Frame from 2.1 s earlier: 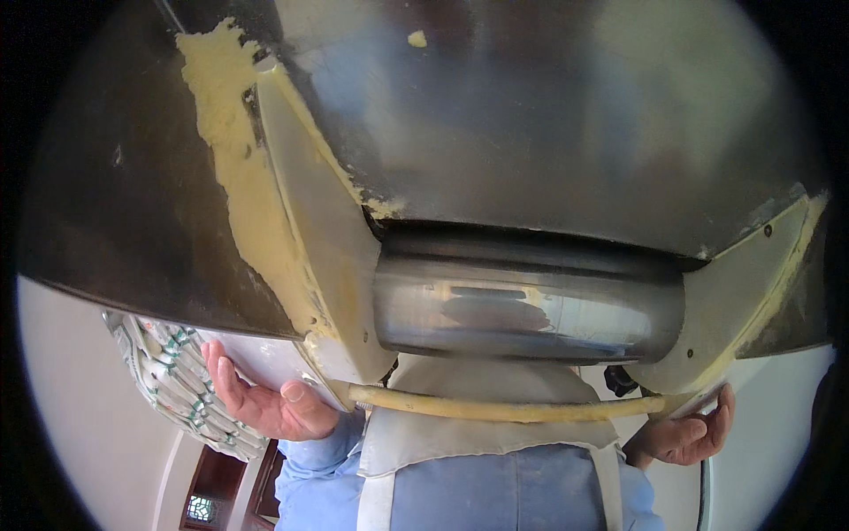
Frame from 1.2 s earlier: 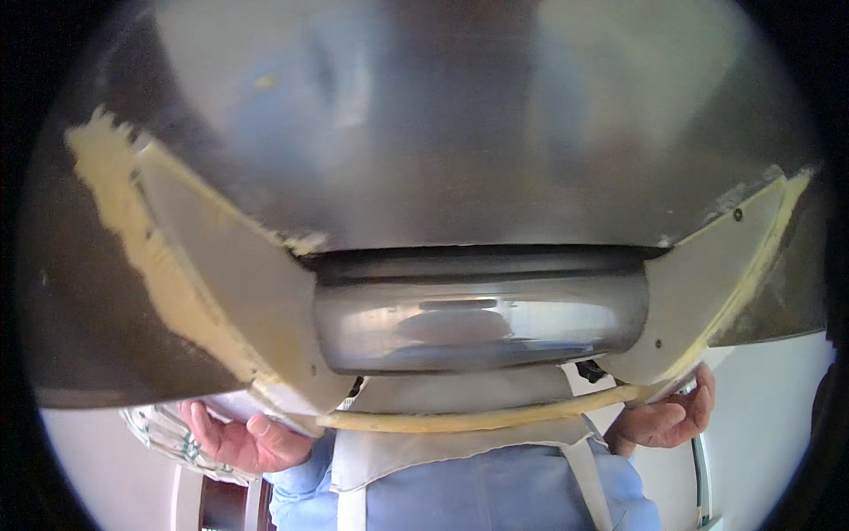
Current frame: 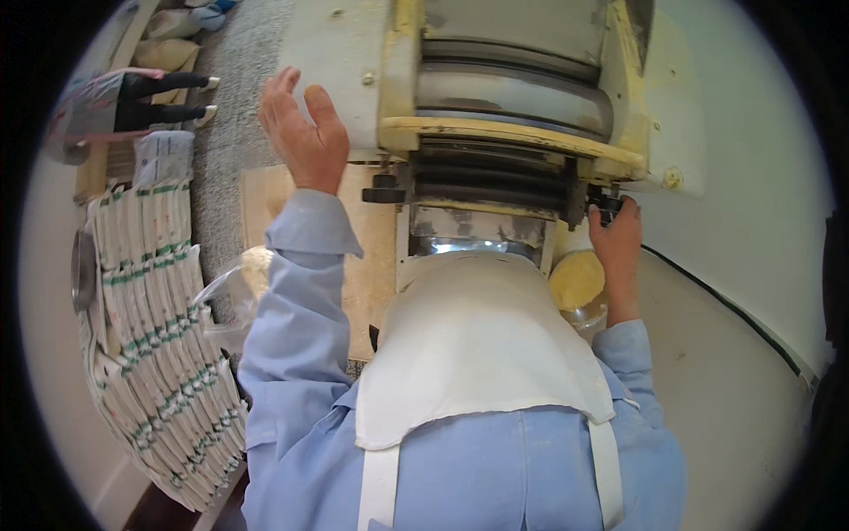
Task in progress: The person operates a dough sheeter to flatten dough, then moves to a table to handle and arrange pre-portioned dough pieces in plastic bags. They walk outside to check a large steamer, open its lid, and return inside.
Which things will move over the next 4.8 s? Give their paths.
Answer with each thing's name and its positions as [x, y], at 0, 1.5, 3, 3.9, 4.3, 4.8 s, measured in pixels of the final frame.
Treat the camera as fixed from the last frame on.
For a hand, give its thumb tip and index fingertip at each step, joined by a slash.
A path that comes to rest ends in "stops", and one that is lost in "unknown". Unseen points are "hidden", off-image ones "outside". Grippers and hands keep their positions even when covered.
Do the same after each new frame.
left hand: [323, 89]/[295, 73] [376, 179]/[397, 185] [412, 197]/[385, 193] [394, 259]/[378, 253] [373, 282]/[340, 275] [393, 257]/[381, 252]
right hand: [594, 206]/[620, 199] [599, 199]/[619, 198] [598, 208]/[614, 210] [598, 265]/[610, 264] [593, 267]/[599, 265] [601, 274]/[612, 273]

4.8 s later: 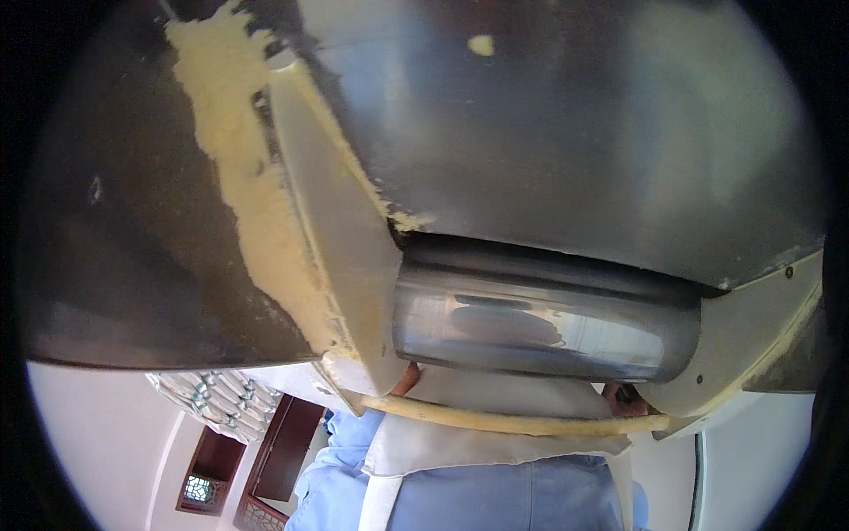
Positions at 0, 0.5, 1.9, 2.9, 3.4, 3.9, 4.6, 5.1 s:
left hand: [410, 356]/[398, 341] [413, 348]/[402, 337] [428, 304]/[393, 268] [410, 371]/[403, 364] [422, 371]/[411, 361] [417, 372]/[406, 362] [417, 368]/[404, 353] [414, 365]/[402, 353]
right hand: [618, 371]/[630, 367] [619, 362]/[632, 358] [633, 315]/[658, 308] [707, 238]/[729, 229] [682, 271]/[703, 259] [680, 266]/[702, 258] [680, 268]/[702, 262] [680, 258]/[698, 259]

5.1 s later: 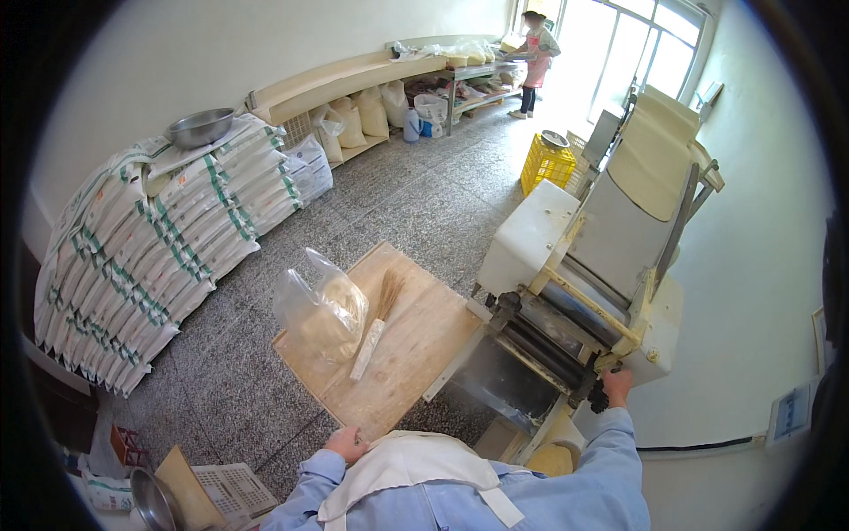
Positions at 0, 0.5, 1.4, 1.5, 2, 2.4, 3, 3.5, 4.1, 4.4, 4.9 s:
left hand: [368, 445]/[357, 433] [363, 442]/[351, 435] [367, 446]/[357, 437] [367, 447]/[357, 439] [368, 449]/[357, 442] [369, 448]/[358, 441] [370, 449]/[359, 442] [372, 453]/[361, 446] [374, 457]/[363, 450] [372, 462]/[361, 455] [331, 452]/[324, 446]
right hand: [606, 368]/[615, 375] [607, 369]/[617, 373] [607, 370]/[617, 375] [607, 369]/[617, 375] [608, 370]/[617, 375] [608, 370]/[616, 373] [608, 370]/[616, 371] [608, 371]/[615, 375] [608, 370]/[619, 370] [609, 371]/[620, 373] [538, 387]/[554, 385]

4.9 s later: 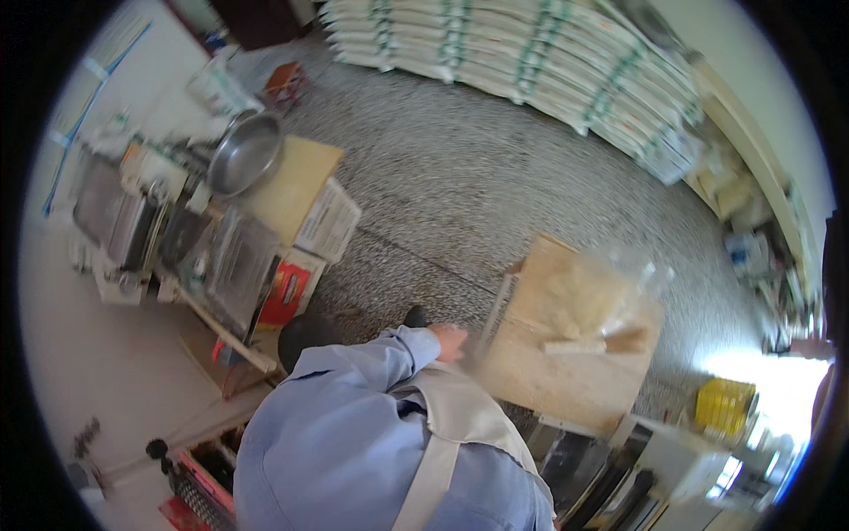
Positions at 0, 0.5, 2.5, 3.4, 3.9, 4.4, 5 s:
left hand: [460, 357]/[460, 342] [395, 297]/[389, 287] [343, 89]/[334, 98] [418, 70]/[427, 79] [493, 62]/[501, 67] [573, 103]/[580, 108] [667, 168]/[669, 170]
right hand: [561, 496]/[563, 506] [544, 363]/[546, 365] [422, 48]/[427, 46] [310, 131]/[304, 132] [404, 165]/[399, 165] [570, 177]/[566, 182] [686, 240]/[681, 245]

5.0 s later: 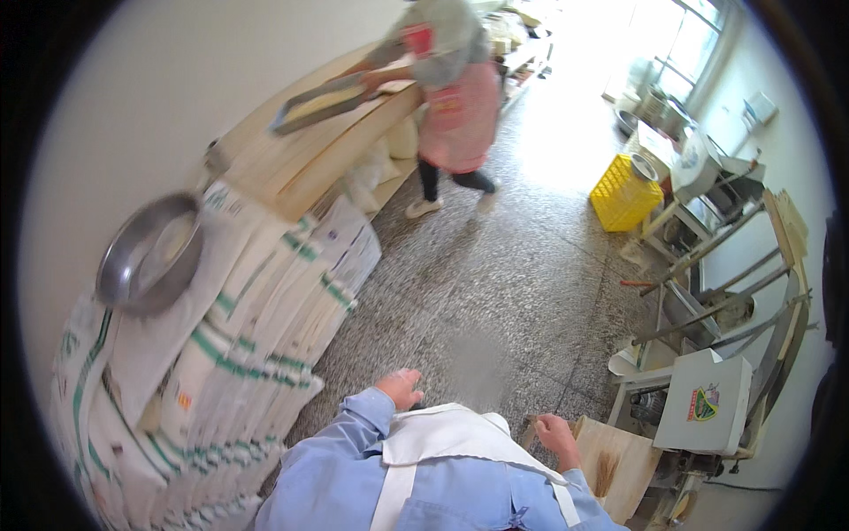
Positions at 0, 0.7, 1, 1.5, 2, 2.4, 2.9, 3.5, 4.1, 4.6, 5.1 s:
clear plastic bag of small dough pieces: hidden [490, 39] [490, 39] [490, 39] [490, 39] [490, 39] [489, 39] [490, 39] [495, 29] [501, 24] [522, 7]
left hand: [421, 394]/[416, 376] [503, 238]/[492, 230] [519, 175]/[511, 170] [551, 114]/[544, 112] [536, 77]/[529, 75] [513, 38]/[501, 32] [499, 44]/[493, 42] [489, 36]/[487, 37] [490, 23]/[491, 25] [497, 19]/[500, 19] [525, 1]/[528, 4]
right hand: [539, 422]/[540, 423] [598, 235]/[596, 237] [612, 201]/[611, 204] [619, 153]/[618, 157] [578, 83]/[576, 84] [551, 52]/[549, 53] [517, 30]/[516, 26] [508, 30]/[508, 32] [510, 24]/[510, 26] [509, 20]/[512, 23] [515, 12]/[513, 15]

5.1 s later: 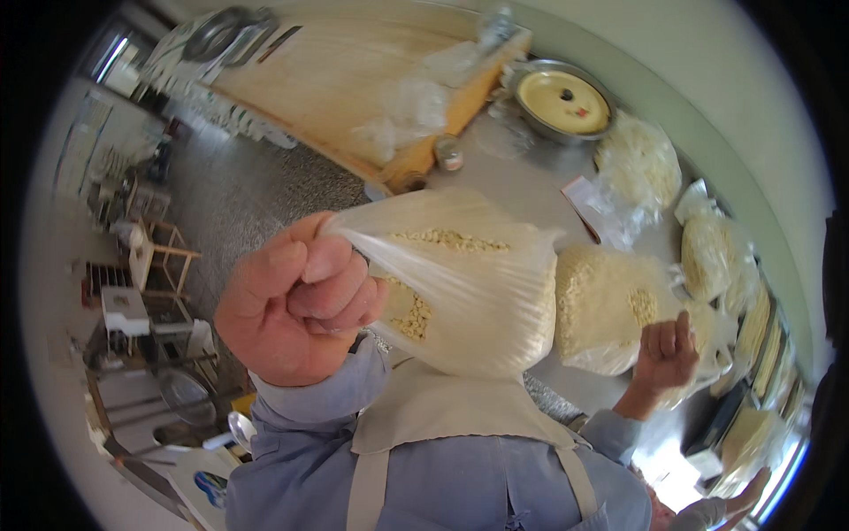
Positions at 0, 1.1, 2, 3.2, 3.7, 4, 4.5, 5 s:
clear plastic bag of small dough pieces: [459, 283] [138, 233] [172, 71] [276, 38] stops
clear plastic bag of small dough pieces: [610, 308] [218, 190] [238, 68] [312, 47] stops
left hand: [284, 238]/[304, 278] [88, 250]/[92, 254] [140, 69]/[141, 73] [259, 21]/[269, 20] [251, 60]/[263, 51] [243, 82]/[254, 73] [286, 93]/[288, 89] [291, 93]/[290, 88]
right hand: [696, 347]/[680, 334] [117, 140]/[131, 109] [201, 19]/[210, 10] [272, 54]/[286, 42] [267, 99]/[276, 94] [258, 96]/[270, 91] [248, 196]/[252, 194] [262, 254]/[267, 253]

